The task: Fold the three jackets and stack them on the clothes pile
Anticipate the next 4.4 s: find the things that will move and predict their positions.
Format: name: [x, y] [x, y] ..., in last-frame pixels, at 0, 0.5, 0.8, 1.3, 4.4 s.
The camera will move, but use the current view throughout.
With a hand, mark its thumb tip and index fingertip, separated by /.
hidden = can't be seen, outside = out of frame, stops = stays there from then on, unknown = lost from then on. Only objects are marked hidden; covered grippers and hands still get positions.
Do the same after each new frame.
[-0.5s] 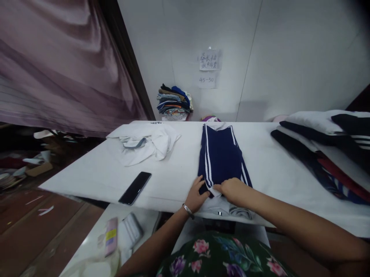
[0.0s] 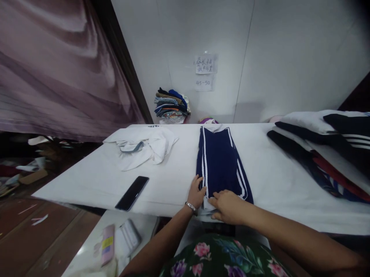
navy jacket with white stripes: [220, 161] [220, 161] [221, 162] [221, 162] [211, 173]
left hand: [204, 188]/[204, 179] [202, 191]/[200, 177] [204, 189]/[199, 178] [205, 190]/[200, 177] [173, 162]/[177, 160]
right hand: [211, 214]/[209, 202] [210, 203]/[207, 190] [212, 203]/[206, 192] [217, 195]/[211, 183] unknown

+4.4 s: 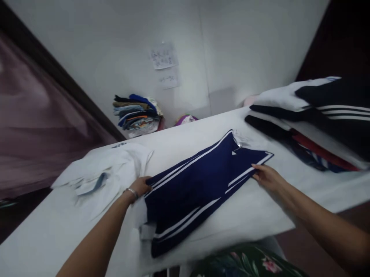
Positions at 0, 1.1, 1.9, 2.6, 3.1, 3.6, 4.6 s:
left hand: [150, 189]/[155, 182] [254, 166]/[261, 157] [261, 173]/[264, 172] [263, 162]/[259, 164] [249, 146]/[246, 148] [243, 148]/[243, 146] [241, 153]/[243, 151]

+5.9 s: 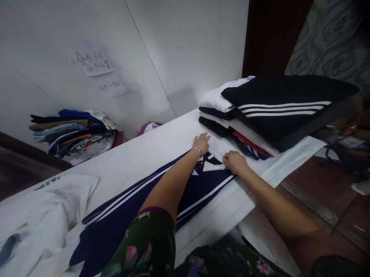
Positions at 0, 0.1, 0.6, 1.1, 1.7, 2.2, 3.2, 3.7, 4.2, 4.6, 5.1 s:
navy jacket with white stripes: [147, 197] [147, 195] [142, 205] [150, 210] [151, 209] [151, 209] [149, 209] [150, 209] [151, 207] stops
left hand: [207, 145]/[210, 138] [209, 146]/[211, 140] [210, 149]/[209, 143] [199, 195]/[199, 181] [224, 180]/[226, 171] [219, 169]/[223, 165] [224, 169]/[223, 169] [226, 167]/[225, 160] [212, 174]/[213, 171] [211, 169]/[213, 168] [213, 177]/[213, 173]
right hand: [225, 157]/[226, 161] [225, 157]/[225, 159] [217, 171]/[218, 160] [215, 185]/[214, 171] [229, 157]/[232, 157] [230, 158]/[229, 151] [218, 153]/[217, 148] [224, 153]/[222, 146] [225, 175]/[221, 164] [220, 180]/[215, 171] [215, 187]/[211, 172]

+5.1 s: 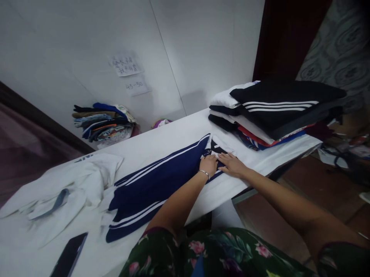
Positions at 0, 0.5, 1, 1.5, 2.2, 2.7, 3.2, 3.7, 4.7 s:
navy jacket with white stripes: [166, 178] [168, 178] [177, 176] [175, 182] [164, 186] [163, 179] [160, 184] stops
left hand: [217, 162]/[218, 159] [206, 166]/[208, 163] [159, 192]/[154, 185] [139, 200]/[136, 194] [107, 203]/[115, 210] [101, 196]/[99, 198] [105, 194]/[94, 196] [140, 188]/[133, 182] [140, 187]/[134, 182]
right hand: [218, 169]/[216, 158] [213, 170]/[211, 159] [212, 167]/[211, 158] [177, 182]/[176, 172] [168, 185]/[167, 175] [141, 202]/[142, 187] [163, 175]/[165, 164] [188, 155]/[195, 148] [178, 182]/[178, 168]

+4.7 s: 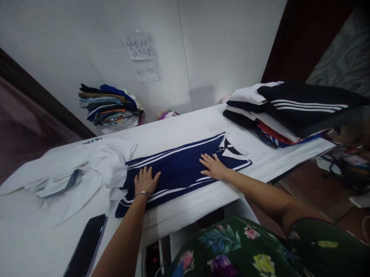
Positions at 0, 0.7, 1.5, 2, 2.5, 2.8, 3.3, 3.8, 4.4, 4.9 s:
left hand: [159, 172]/[151, 168] [161, 173]/[153, 168] [152, 176]/[144, 173] [127, 186]/[115, 185] [146, 179]/[137, 174] [176, 180]/[171, 172] stops
right hand: [200, 170]/[198, 158] [198, 171]/[196, 158] [190, 181]/[187, 170] [189, 180]/[186, 169] [183, 185]/[180, 174] [183, 185]/[180, 174] [186, 171]/[184, 162] [201, 154]/[202, 147] [187, 163]/[188, 155] [192, 193]/[186, 180]

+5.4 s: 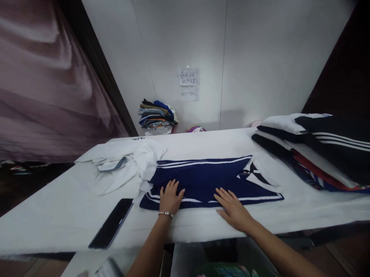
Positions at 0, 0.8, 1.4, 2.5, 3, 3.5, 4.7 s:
navy jacket with white stripes: [205, 182] [204, 181] [205, 181] [211, 180] [204, 183] [204, 183] [236, 176]
left hand: [183, 189]/[180, 182] [182, 189]/[180, 181] [183, 171]/[178, 166] [178, 172]/[174, 168] [154, 176]/[144, 181] [154, 174]/[150, 178] [239, 160]/[236, 160]
right hand: [219, 210]/[213, 195] [231, 190]/[229, 180] [236, 166]/[238, 160] [242, 162]/[244, 157] [211, 186]/[209, 176] [211, 187]/[210, 177] unknown

